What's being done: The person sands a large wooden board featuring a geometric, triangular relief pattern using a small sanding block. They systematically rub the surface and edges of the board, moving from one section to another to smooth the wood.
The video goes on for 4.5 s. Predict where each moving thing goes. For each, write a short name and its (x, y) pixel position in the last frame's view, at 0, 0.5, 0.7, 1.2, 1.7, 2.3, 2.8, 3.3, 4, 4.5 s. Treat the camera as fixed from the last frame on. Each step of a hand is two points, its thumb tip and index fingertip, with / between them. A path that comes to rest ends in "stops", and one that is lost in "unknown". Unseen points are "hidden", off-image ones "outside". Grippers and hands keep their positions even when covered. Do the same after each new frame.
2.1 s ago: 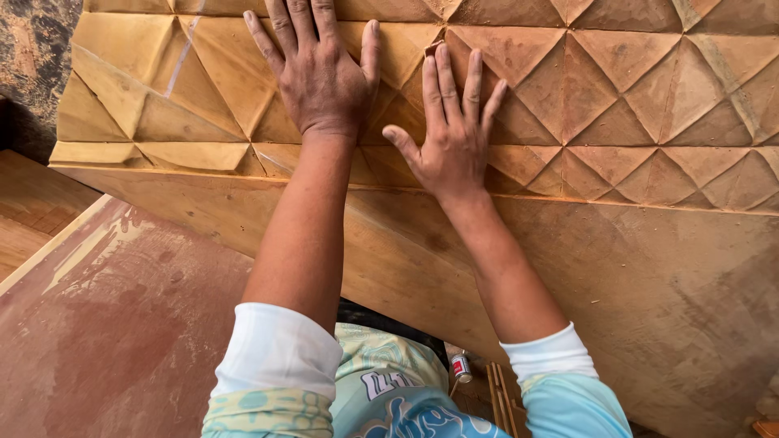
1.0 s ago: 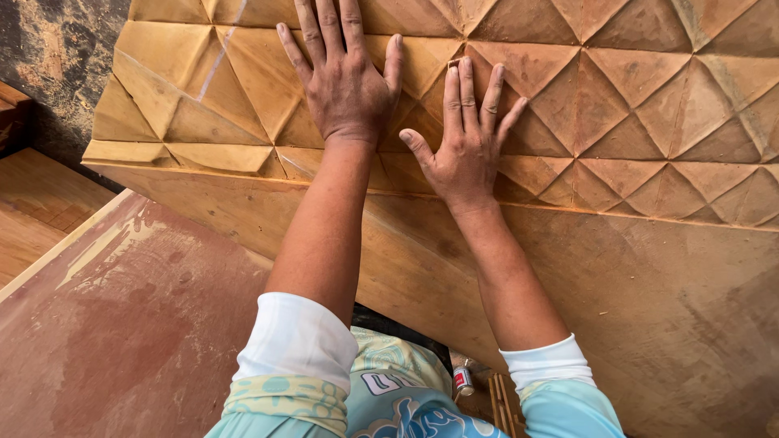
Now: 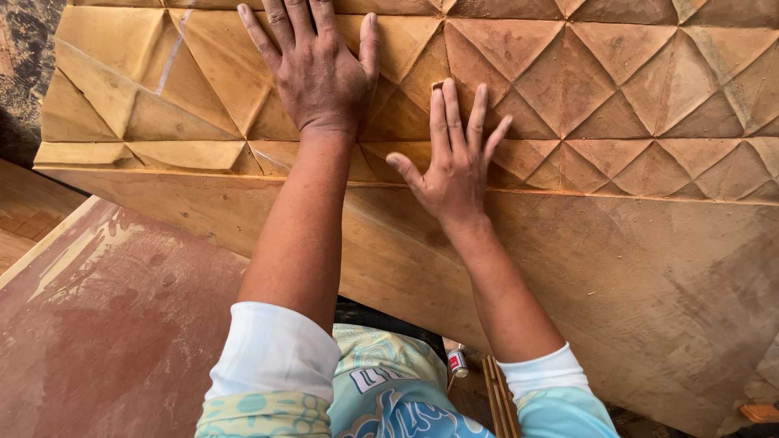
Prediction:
small reddish-brown sanding block: (442, 96) (433, 55) (436, 81) (430, 69) (422, 80) (428, 101) (409, 87) (393, 67) (378, 73) (379, 68)
left hand: (367, 9)/outside (367, 15)/outside (366, 14)/outside (365, 15)/outside (364, 17)/outside (366, 16)/outside (362, 15)/outside (338, 28)/outside (46, 36)/(84, 16) (32, 107)/(65, 100)
right hand: (387, 145)/(438, 74) (385, 138)/(433, 62) (383, 141)/(432, 68) (383, 142)/(431, 69) (386, 157)/(418, 79) (394, 169)/(407, 97) (366, 144)/(407, 77) (358, 105)/(399, 61) (351, 89)/(390, 52) (348, 81)/(395, 48)

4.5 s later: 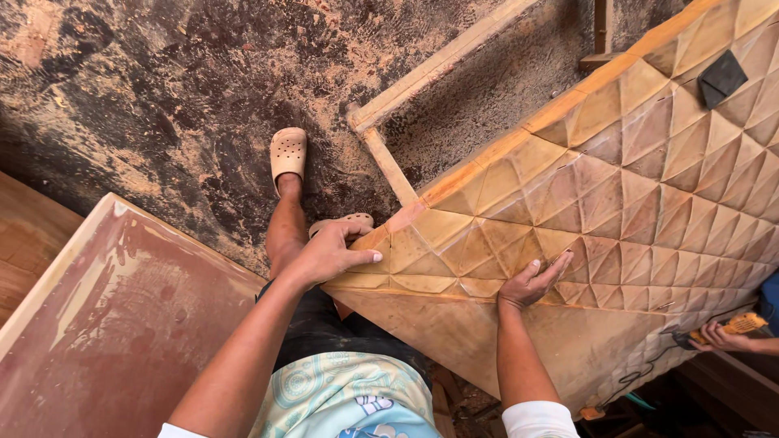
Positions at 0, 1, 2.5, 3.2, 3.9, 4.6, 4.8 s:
small reddish-brown sanding block: (561, 260) (564, 260) (570, 264) (576, 272) (572, 284) (576, 262) (572, 277)
left hand: (380, 258)/(379, 245) (430, 219)/(422, 212) (386, 261)/(375, 238) (550, 245)/(541, 221) stops
right hand: (537, 258)/(569, 251) (540, 259)/(572, 253) (539, 259)/(574, 258) (538, 289)/(572, 265) (544, 301)/(573, 268) (548, 293)/(570, 257) (547, 296)/(572, 261)

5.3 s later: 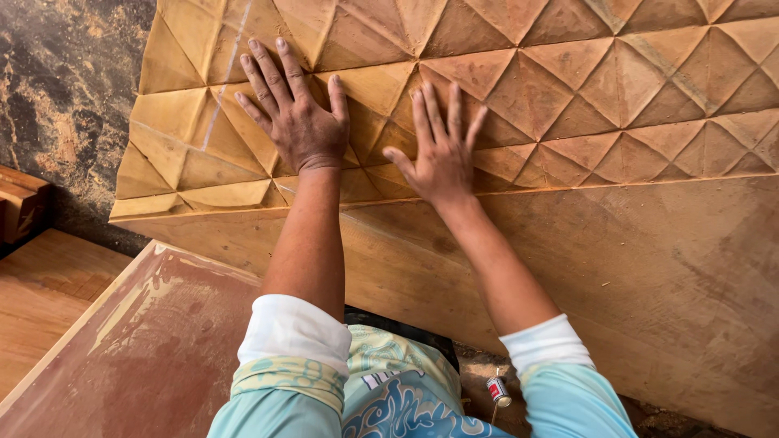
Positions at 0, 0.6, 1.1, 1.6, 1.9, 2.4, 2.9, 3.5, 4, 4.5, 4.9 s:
small reddish-brown sanding block: (419, 103) (423, 113) (428, 126) (420, 123) (424, 121) (427, 126) (427, 114) (426, 110) (428, 109) stops
left hand: (333, 76)/(276, 38) (333, 76)/(277, 38) (333, 75)/(277, 38) (334, 75)/(277, 38) (333, 76)/(275, 41) (334, 74)/(276, 39) (333, 76)/(278, 40) (364, 70)/(299, 37) (380, 95)/(332, 36) (375, 95)/(330, 36) (366, 108)/(324, 43)
right hand: (386, 153)/(420, 91) (385, 161)/(422, 97) (385, 169)/(419, 107) (389, 178)/(403, 111) (400, 183)/(403, 121) (396, 183)/(404, 119) (381, 166)/(416, 103) (385, 146)/(433, 87) (380, 142)/(435, 89) (378, 131)/(441, 88) (377, 248)/(408, 229)

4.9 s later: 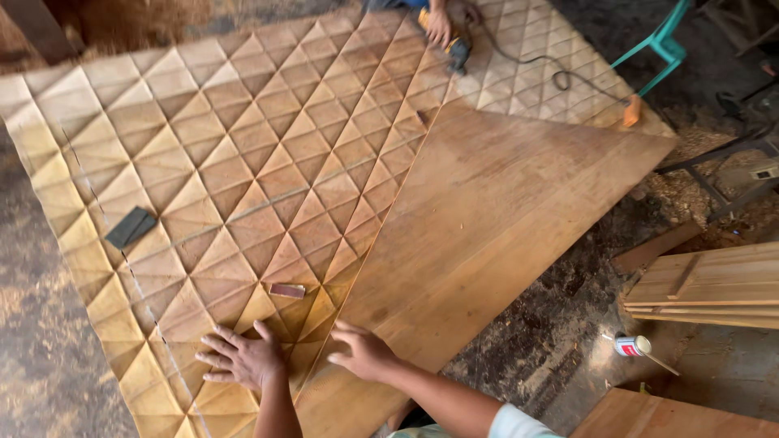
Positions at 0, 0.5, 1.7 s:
left hand: (258, 324)/(215, 329) (362, 362)/(349, 334) (519, 437)/(494, 403)
right hand: (331, 357)/(336, 333) (398, 320)/(354, 322) (520, 418)/(467, 418)

